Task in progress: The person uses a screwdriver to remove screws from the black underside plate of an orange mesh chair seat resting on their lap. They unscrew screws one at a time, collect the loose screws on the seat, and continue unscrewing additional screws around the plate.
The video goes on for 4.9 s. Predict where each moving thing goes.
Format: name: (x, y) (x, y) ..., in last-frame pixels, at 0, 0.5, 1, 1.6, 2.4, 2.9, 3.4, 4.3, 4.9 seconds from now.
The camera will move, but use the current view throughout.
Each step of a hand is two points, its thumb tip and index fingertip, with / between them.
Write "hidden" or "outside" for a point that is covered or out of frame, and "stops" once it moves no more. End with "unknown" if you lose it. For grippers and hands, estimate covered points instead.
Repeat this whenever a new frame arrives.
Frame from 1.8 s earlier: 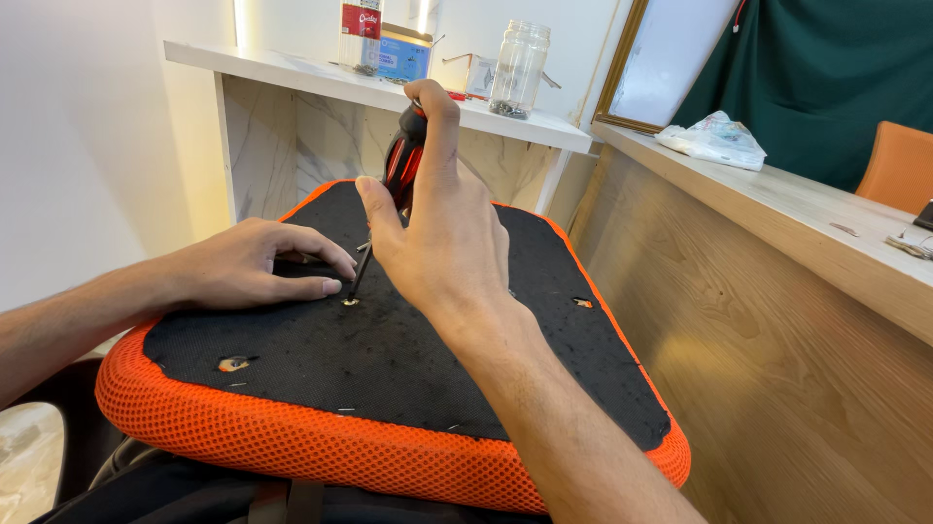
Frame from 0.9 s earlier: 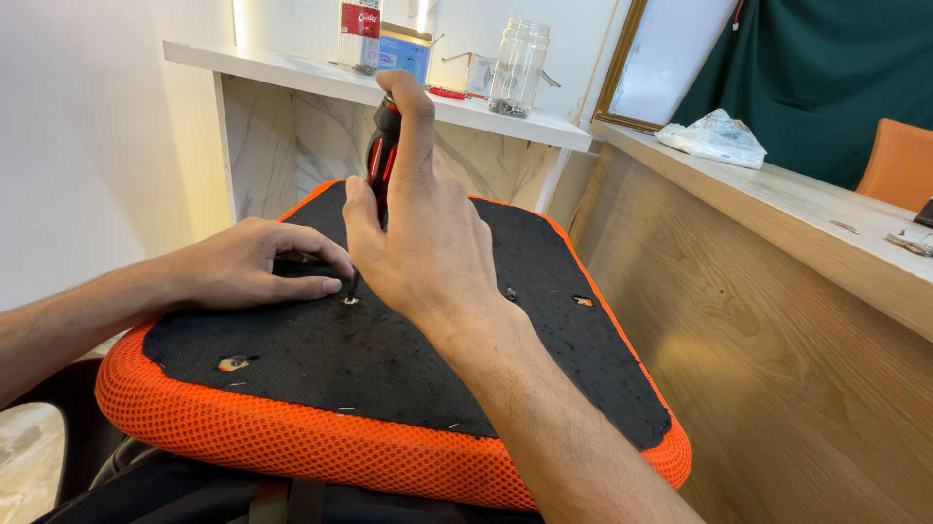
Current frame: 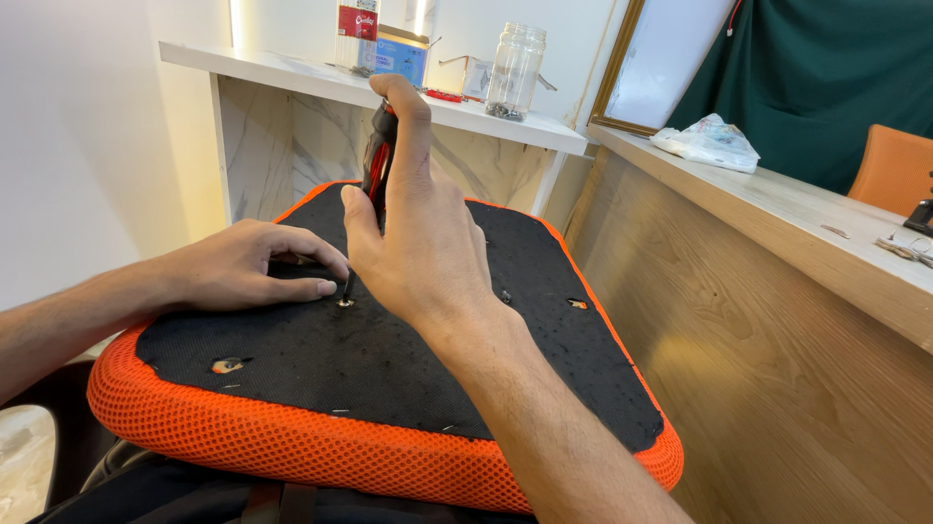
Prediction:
red and black screwdriver: (372, 183) (385, 187) (371, 180) (371, 183) (388, 191) (399, 187) (398, 184) (369, 179) (401, 185)
left hand: (330, 291)/(345, 275) (328, 289)/(347, 274) (327, 290)/(343, 274) (329, 290)/(345, 274) (328, 293)/(345, 278) (311, 288)/(344, 286) (303, 289)/(337, 291) (322, 299)/(341, 292) (327, 297)/(345, 282)
right hand: (355, 192)/(393, 80) (370, 190)/(415, 81) (363, 188)/(399, 68) (351, 195)/(396, 86) (362, 203)/(417, 99) (377, 190)/(431, 88) (379, 187)/(431, 80) (335, 192)/(384, 81) (384, 190)/(439, 91)

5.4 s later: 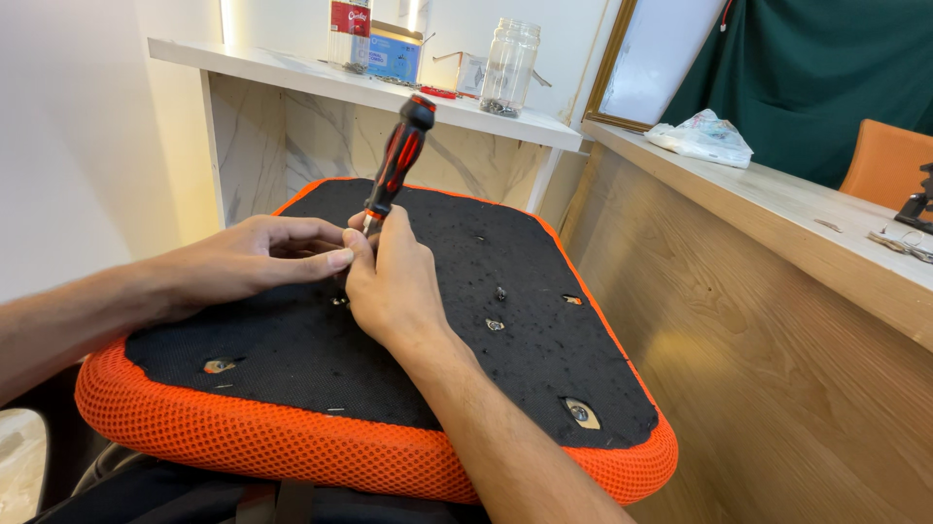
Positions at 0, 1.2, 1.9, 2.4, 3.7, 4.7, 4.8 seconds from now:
red and black screwdriver: (386, 186) (359, 181) (360, 182) (361, 185) (367, 182) (363, 184) (375, 189)
left hand: (344, 258)/(363, 252) (354, 231)/(371, 246) (351, 234)/(369, 245) (351, 244)/(369, 246) stops
right hand: (350, 229)/(361, 221) (346, 263)/(350, 263) (342, 265)/(357, 263) (342, 272)/(355, 269) (340, 275)/(355, 276) (334, 278)/(357, 280) (335, 280)/(364, 291)

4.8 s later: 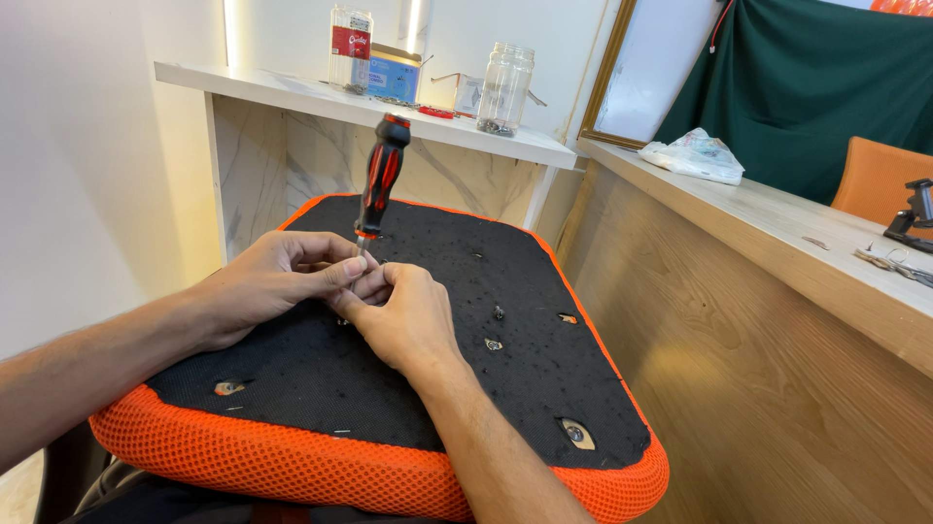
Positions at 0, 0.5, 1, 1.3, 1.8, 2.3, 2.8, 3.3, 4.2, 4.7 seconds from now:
red and black screwdriver: (373, 208) (370, 208) (373, 205) (366, 204) (352, 201) (351, 201) (355, 202) (364, 201) (383, 208) (365, 204)
right hand: (334, 299)/(362, 308) (345, 291)/(345, 297) (341, 287)/(343, 291) (339, 291)/(353, 295) (345, 286)/(348, 286) (348, 284)/(350, 284) (341, 293)/(350, 285) (342, 289)/(346, 291) stops

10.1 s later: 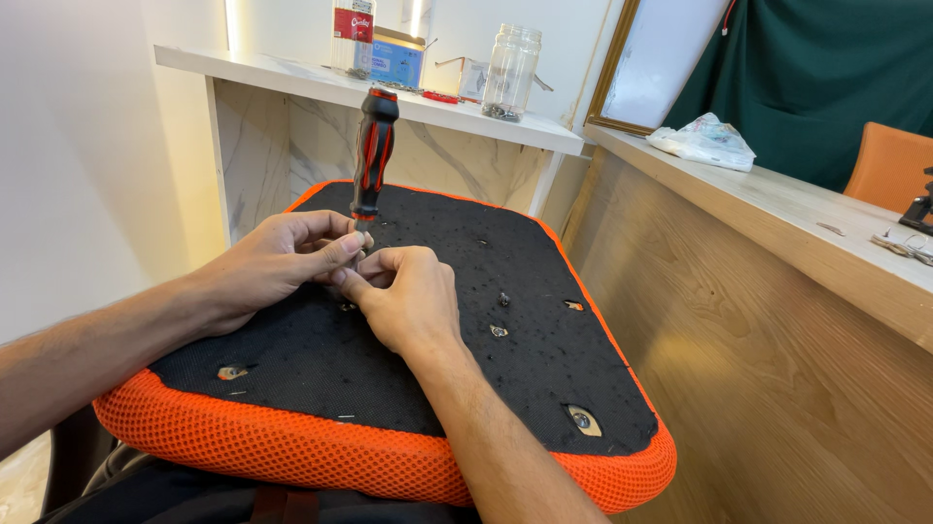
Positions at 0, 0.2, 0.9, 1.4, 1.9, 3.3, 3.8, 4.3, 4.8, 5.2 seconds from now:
red and black screwdriver: (367, 186) (356, 183) (325, 181) (319, 182) (388, 161) (602, 275) (582, 320) (558, 304) (565, 289) (552, 281)
orange mesh chair seat with black underside: (395, 338) (395, 338) (395, 338) (395, 338) (395, 338) (394, 336) (379, 335) (367, 330) stops
left hand: (357, 239)/(365, 254) (356, 235)/(362, 249) (347, 225)/(373, 242) (332, 208)/(355, 207) (351, 239)/(368, 234) (342, 280)/(291, 231) (318, 257)/(276, 230) (404, 280)/(408, 241) (445, 311)/(460, 301) (446, 325)/(474, 295)
right hand: (337, 277)/(356, 280) (336, 271)/(349, 276) (333, 279)/(340, 273) (338, 280)/(344, 287) (356, 235)/(343, 235) (584, 266)/(591, 297) (553, 311)/(557, 326) (534, 300)/(551, 310) (543, 266)/(539, 288) (531, 260)/(531, 293)

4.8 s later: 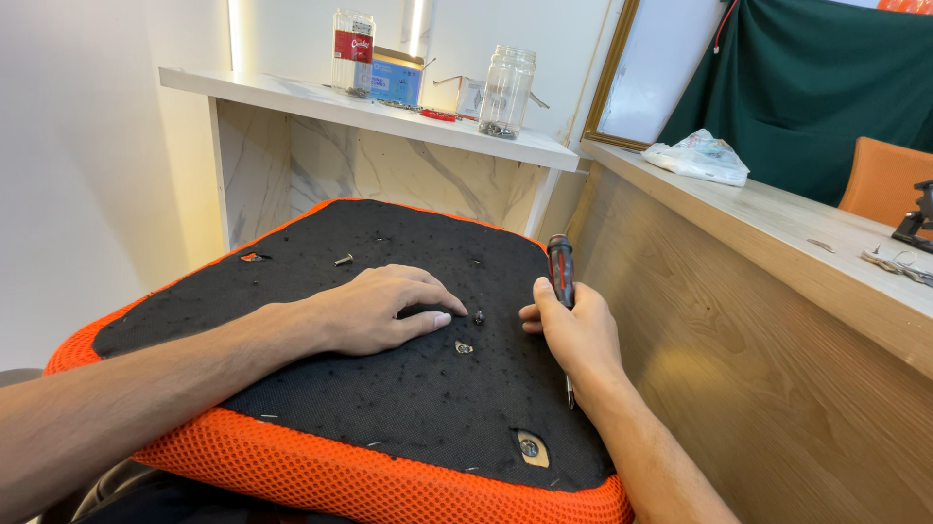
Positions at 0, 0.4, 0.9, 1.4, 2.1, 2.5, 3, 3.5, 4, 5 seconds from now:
red and black screwdriver: (564, 301) (551, 294) (443, 276) (343, 264) (366, 276) stops
dark metal screw: (478, 317) (478, 317) hidden hidden hidden hidden hidden (576, 305) (571, 310) (561, 320)
left hand: (444, 324)/(459, 313) (445, 338)/(473, 308) (422, 249)/(420, 272) (336, 200)/(361, 227) (377, 211)/(388, 248) (381, 212)/(390, 248) stops
right hand: (542, 279)/(539, 301) (530, 274)/(531, 306) (426, 288)/(442, 272) (445, 319)/(442, 304) (491, 319)/(485, 311) (508, 316)/(518, 317) (523, 306)/(539, 318) (587, 304)/(576, 307) (561, 311)/(550, 312) (573, 314)/(568, 324)

